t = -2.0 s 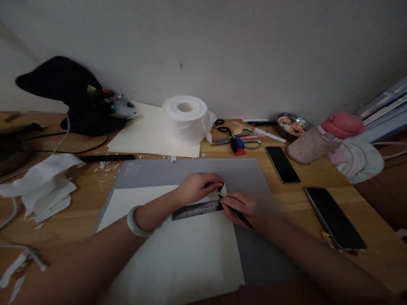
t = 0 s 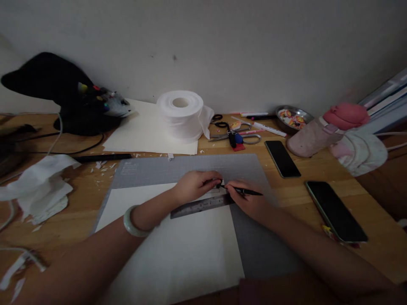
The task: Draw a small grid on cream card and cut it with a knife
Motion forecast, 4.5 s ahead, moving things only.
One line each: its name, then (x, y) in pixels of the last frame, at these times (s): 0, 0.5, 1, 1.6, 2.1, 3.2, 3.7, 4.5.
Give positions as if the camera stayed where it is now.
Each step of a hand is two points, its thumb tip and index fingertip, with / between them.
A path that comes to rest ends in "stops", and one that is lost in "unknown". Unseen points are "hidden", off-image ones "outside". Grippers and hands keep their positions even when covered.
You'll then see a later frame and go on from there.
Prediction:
black pen: (242, 191) (242, 190) (245, 186) (219, 157) (208, 164) stops
right hand: (230, 190)/(224, 191) (229, 189)/(225, 192) (232, 185)/(228, 188) (212, 158)/(219, 164) (200, 167)/(211, 171) (200, 168)/(211, 171) (205, 166)/(213, 170) (205, 167)/(215, 170)

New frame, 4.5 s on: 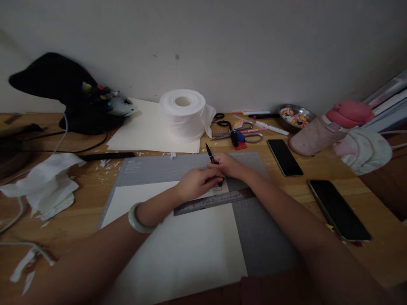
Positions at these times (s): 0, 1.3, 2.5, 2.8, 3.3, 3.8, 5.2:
black pen: (213, 161) (219, 153) (241, 169) stops
small black pen cap: (221, 183) (214, 181) (209, 183) (209, 184) (209, 184) stops
left hand: (219, 180)/(222, 180) (213, 175)/(213, 177) (209, 173)/(207, 175) (209, 173)/(207, 176) (209, 177)/(209, 179) (212, 181)/(213, 183) (213, 185)/(213, 187)
right hand: (207, 165)/(217, 168) (211, 150)/(215, 158) (228, 173)/(233, 174) stops

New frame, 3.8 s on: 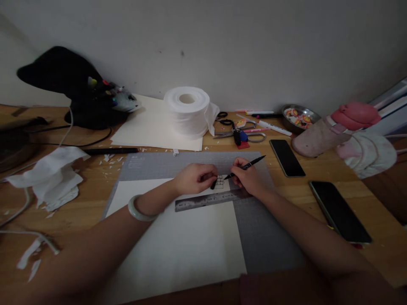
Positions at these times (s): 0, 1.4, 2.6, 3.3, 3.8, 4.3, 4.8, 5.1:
black pen: (245, 167) (244, 168) (231, 215) (229, 211) (232, 207) (235, 198) stops
right hand: (231, 170)/(236, 171) (231, 171)/(235, 172) (221, 205)/(222, 214) (221, 200)/(223, 207) (223, 200)/(229, 207) (223, 191)/(228, 195) stops

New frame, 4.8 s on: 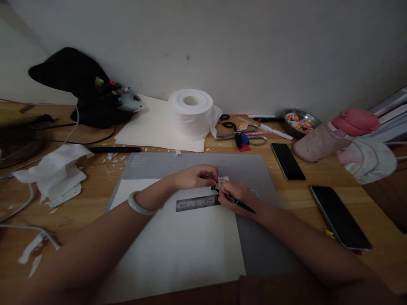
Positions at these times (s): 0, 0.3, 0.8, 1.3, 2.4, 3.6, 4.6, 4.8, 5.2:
black pen: (237, 202) (237, 201) (241, 192) (242, 175) (241, 174) (210, 157) stops
right hand: (224, 194)/(228, 198) (225, 194)/(229, 198) (223, 189)/(232, 191) (225, 173)/(232, 179) (225, 172)/(231, 178) (205, 163)/(211, 165) (206, 166)/(211, 167) (204, 168)/(210, 169) (203, 168)/(210, 169)

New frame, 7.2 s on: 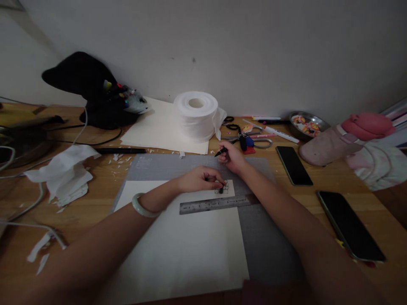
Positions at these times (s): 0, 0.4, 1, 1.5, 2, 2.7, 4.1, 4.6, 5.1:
black pen: (222, 152) (222, 152) (221, 151) (221, 152) (221, 152) (221, 152) (241, 211) (236, 215) (239, 212)
right hand: (218, 143)/(223, 148) (218, 142)/(222, 148) (216, 141)/(222, 148) (217, 142)/(222, 147) (217, 142)/(222, 148) (217, 142)/(222, 148) (227, 201)/(229, 204) stops

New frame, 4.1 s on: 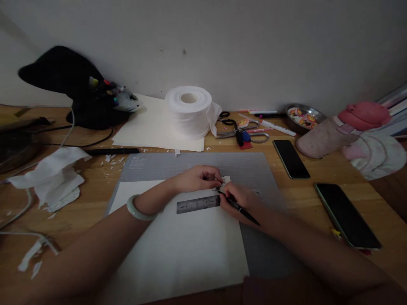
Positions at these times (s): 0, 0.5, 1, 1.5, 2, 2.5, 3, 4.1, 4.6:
black pen: (239, 208) (234, 211) (237, 209) (239, 207) (241, 205) (242, 202) (243, 203) (241, 170) (241, 171)
right hand: (224, 198)/(227, 201) (221, 202)/(223, 205) (223, 200)/(225, 202) (225, 199)/(228, 202) (227, 199)/(230, 201) (227, 194)/(233, 197) (227, 197)/(231, 199) (226, 175)/(228, 180) (227, 176)/(228, 181)

